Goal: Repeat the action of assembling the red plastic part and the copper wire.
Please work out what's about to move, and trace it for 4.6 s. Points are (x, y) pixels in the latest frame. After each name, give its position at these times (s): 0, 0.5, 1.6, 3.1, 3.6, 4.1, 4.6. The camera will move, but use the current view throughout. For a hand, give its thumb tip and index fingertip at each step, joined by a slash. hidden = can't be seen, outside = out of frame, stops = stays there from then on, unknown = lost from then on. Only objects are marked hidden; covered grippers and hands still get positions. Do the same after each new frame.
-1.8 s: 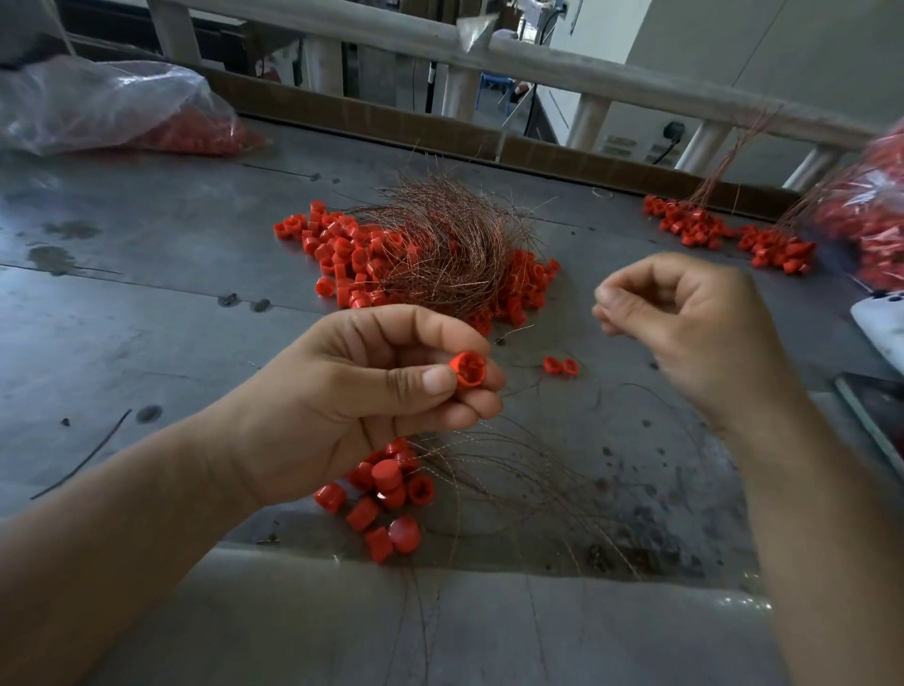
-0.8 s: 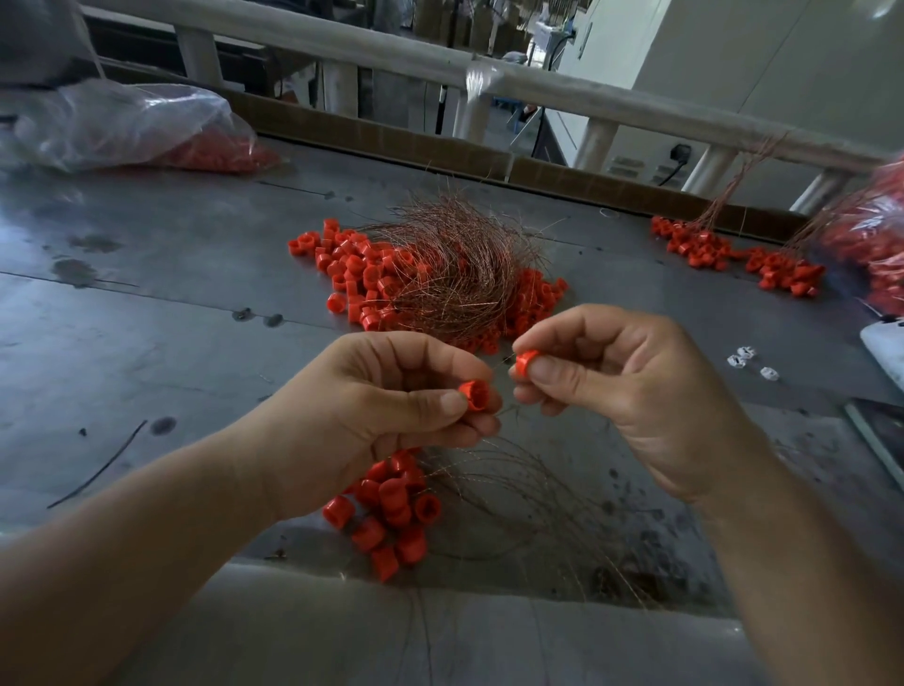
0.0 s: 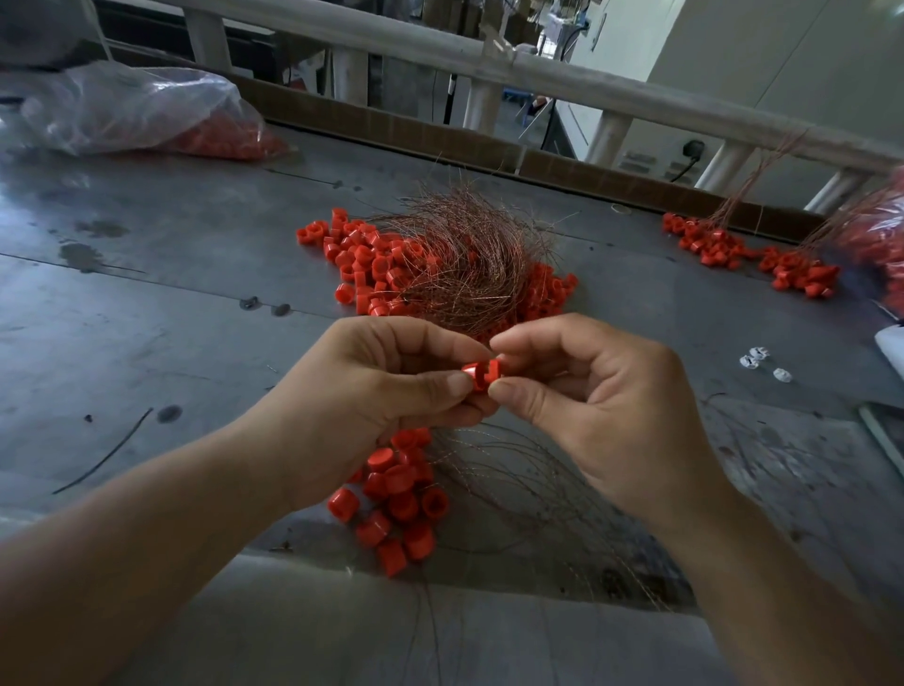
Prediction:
red plastic cap: (475, 376) (474, 383) (482, 390) (496, 396) (486, 405) (487, 411) hidden
small red plastic insert: (493, 372) (482, 385) (495, 391) hidden hidden hidden hidden
thin copper wire: hidden hidden hidden (479, 505) (484, 502) (500, 500) (481, 502)
left hand: (469, 400)/(503, 374) (471, 410)/(504, 381) (487, 419)/(517, 371) (533, 483)/(521, 300) (517, 480)/(523, 326) (538, 457)/(536, 297) (515, 404)/(521, 305)
right hand: (476, 387)/(477, 341) (474, 397)/(472, 348) (476, 403)/(483, 373) (465, 410)/(464, 365) (459, 425)/(463, 373) (472, 398)/(461, 407) (440, 427)/(449, 398)

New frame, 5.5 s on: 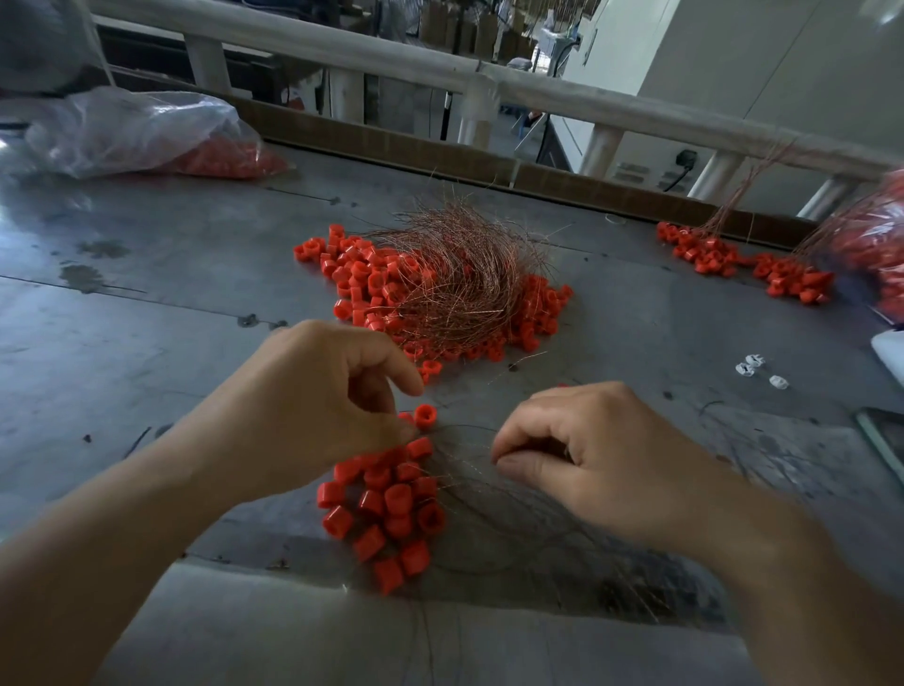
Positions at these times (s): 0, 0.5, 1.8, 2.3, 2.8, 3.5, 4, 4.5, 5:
thin copper wire: hidden hidden hidden hidden hidden hidden (530, 278) (578, 340) (483, 353)
left hand: (416, 434)/(423, 410) (323, 298)/(344, 255) (472, 414)/(481, 381) (456, 396)/(477, 377) (462, 404)/(480, 390) (472, 409)/(490, 389) (470, 405)/(490, 386) (470, 404)/(483, 365) (493, 388)/(475, 381)
right hand: (484, 463)/(481, 467) (499, 425)/(488, 438) (556, 310)/(527, 278) (565, 288)/(559, 265) (593, 277)/(594, 286) (554, 308)/(552, 286) (532, 280)/(529, 262) (564, 282)/(571, 283) (491, 341)/(492, 348)

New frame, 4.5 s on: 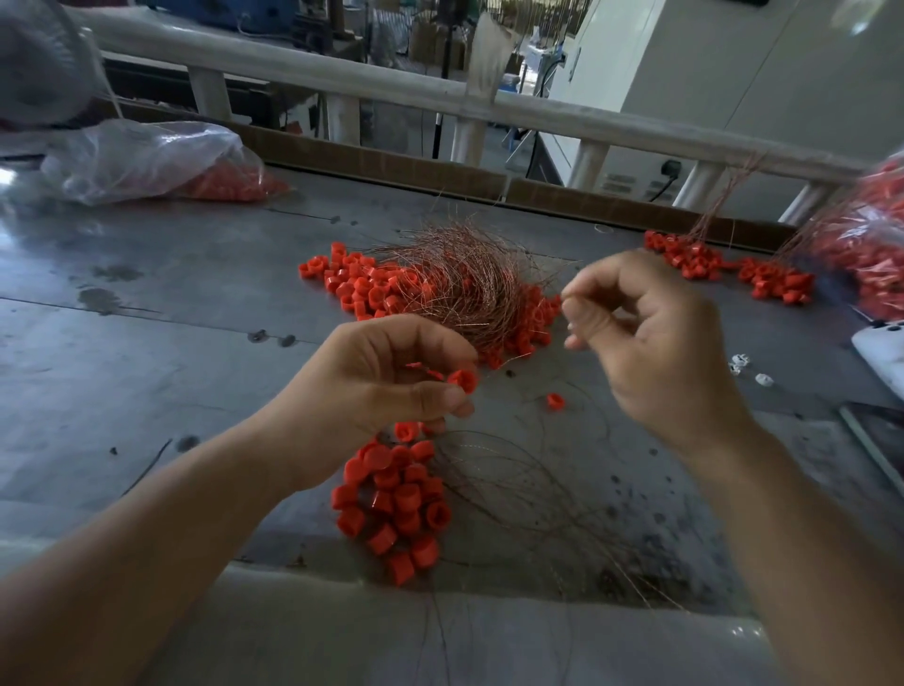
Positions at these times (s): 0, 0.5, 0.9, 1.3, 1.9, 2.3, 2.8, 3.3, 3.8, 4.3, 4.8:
red plastic cap: (463, 380) hidden hidden hidden (446, 371) (452, 371) (456, 358) (470, 359) stops
thin copper wire: (569, 347) (483, 361) (475, 364) (460, 405) (504, 362) (506, 357) (483, 366) (500, 370) (502, 367) (503, 366) (500, 374)
left hand: (472, 409)/(483, 373) (493, 393)/(476, 387) (465, 386)/(462, 399) (459, 417)/(454, 428) (450, 410)/(469, 364) (470, 420)/(478, 360) (472, 403)/(473, 351) (462, 390)/(488, 341) (480, 409)/(495, 336) (478, 409)/(496, 340) (458, 392)/(492, 352)
right hand: (555, 294)/(561, 295) (490, 350)/(490, 356) (485, 362)/(467, 348) (472, 396)/(465, 401) (518, 347)/(508, 349) (502, 351)/(508, 358) (484, 362)/(490, 376) (501, 356)/(504, 370) (503, 354)/(508, 370) (504, 355)/(510, 371) (501, 373)/(493, 378)

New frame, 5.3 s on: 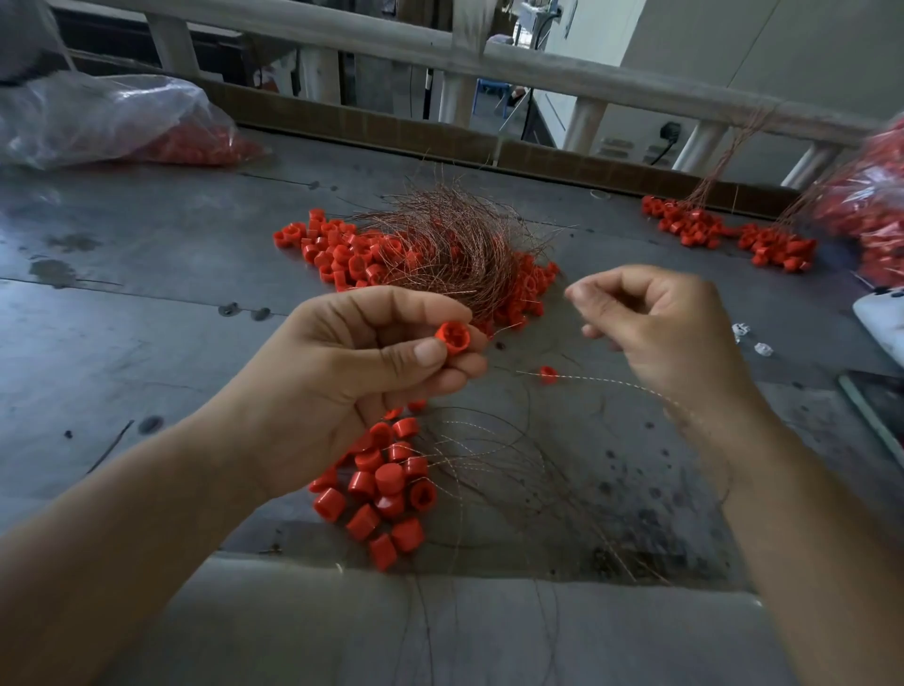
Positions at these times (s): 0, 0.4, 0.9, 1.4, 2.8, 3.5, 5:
red plastic cap: (452, 337) (447, 341) (457, 362) (453, 356) (452, 361) (455, 375) (458, 411)
thin copper wire: (607, 380) (598, 396) (580, 407) (567, 418) (500, 435) (494, 454) (486, 498)
small red plastic insert: (548, 375) (538, 353) (526, 326) (494, 344) (461, 361) (462, 376) hidden
left hand: (438, 370)/(476, 332) (434, 379)/(468, 338) (441, 388)/(483, 351) (459, 389)/(478, 351) (451, 387)/(481, 341) (455, 399)/(488, 353) (487, 434)/(507, 307)
right hand: (561, 283)/(563, 293) (530, 366)/(528, 359) (535, 325)/(513, 316) (500, 343)/(476, 335) (450, 378)/(449, 324) (454, 389)/(454, 353) (447, 421)/(434, 422)

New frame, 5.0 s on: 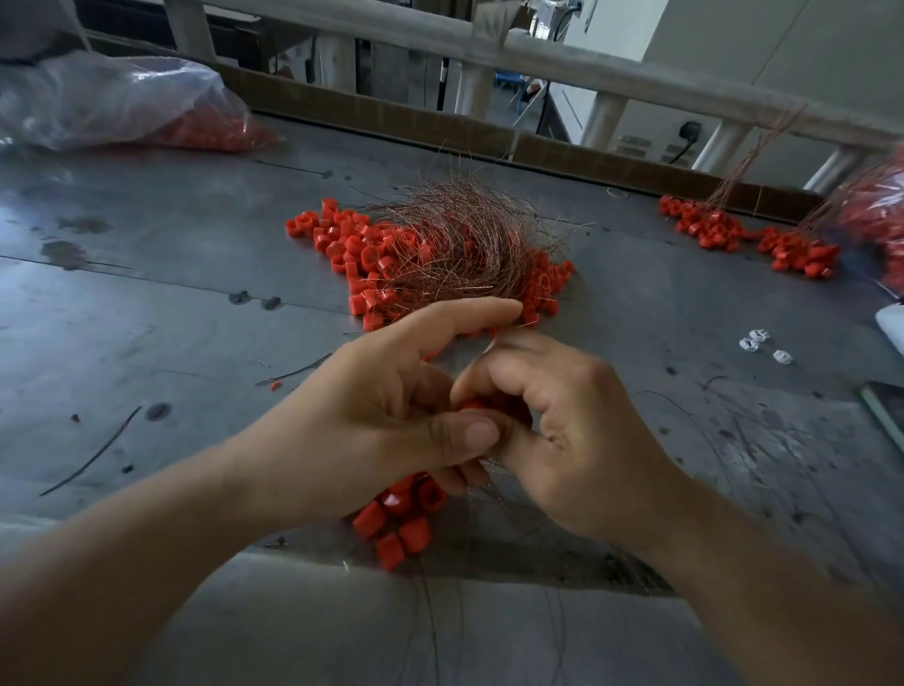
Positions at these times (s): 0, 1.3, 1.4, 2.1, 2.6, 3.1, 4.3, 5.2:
red plastic cap: (470, 407) (425, 325) (423, 326) (387, 326) (421, 463) stops
thin copper wire: (497, 498) (479, 362) (478, 361) (493, 360) (515, 503) (515, 503) hidden hidden
red plastic cap: hidden hidden hidden hidden hidden (358, 314) (431, 319) (470, 397)
thin copper wire: hidden hidden hidden hidden hidden hidden (569, 272) (482, 353)
left hand: (503, 433)/(527, 302) (458, 377)/(438, 321) (458, 372)/(427, 314) (411, 367)/(418, 329) (340, 297)/(349, 279) (357, 311)/(367, 279) (456, 352)/(467, 296) (492, 439)/(514, 399)
right hand: (459, 418)/(446, 418) (457, 381)/(450, 366) (457, 373)/(456, 370) (488, 361)/(482, 368) (481, 400)/(497, 418) (488, 373)/(506, 392) (574, 254)/(568, 279) (483, 361)/(461, 336)

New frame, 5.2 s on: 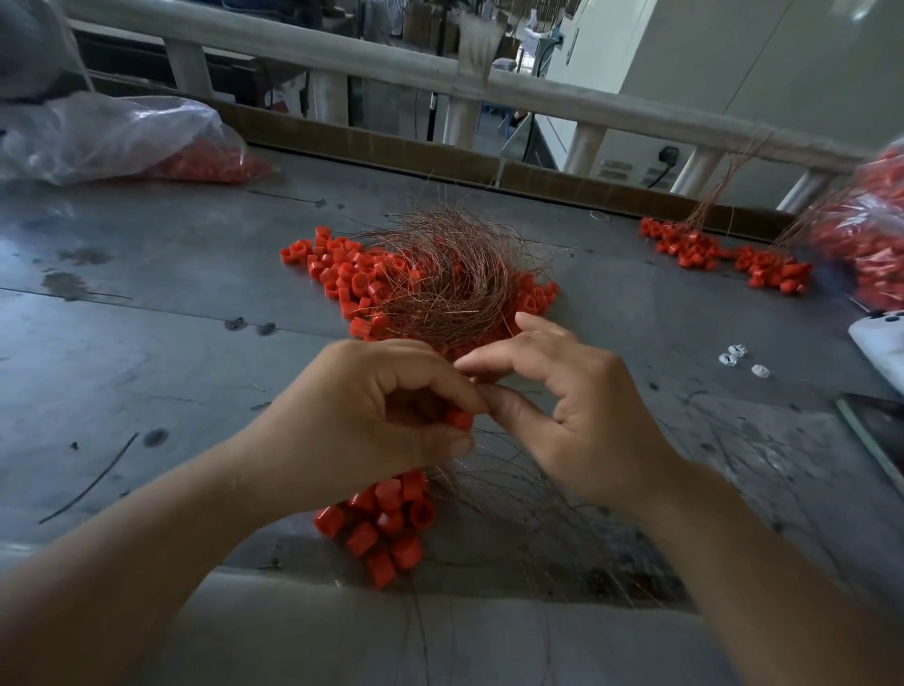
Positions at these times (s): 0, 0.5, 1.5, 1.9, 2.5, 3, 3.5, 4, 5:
red plastic cap: (458, 420) (444, 366) (438, 351) (438, 345) (444, 361) (445, 362) (456, 355) (457, 354) (464, 363)
thin copper wire: (469, 378) (489, 358) (489, 354) (489, 354) (478, 360) (470, 377) (485, 365) (488, 367) (482, 372)
left hand: (479, 460)/(499, 422) (456, 419)/(482, 347) (441, 375)/(470, 331) (420, 360)/(462, 338) (453, 404)/(467, 355) (464, 440)/(467, 360) (443, 394)/(471, 351) (462, 423)/(471, 357) (469, 423)/(484, 352)
right hand: (471, 385)/(449, 361) (492, 356)/(490, 367) (491, 353)/(493, 358) (491, 353)/(493, 355) (483, 360)/(483, 370) (469, 379)/(472, 387) (484, 371)/(486, 379) (490, 373)/(491, 384) (480, 377)/(474, 379)

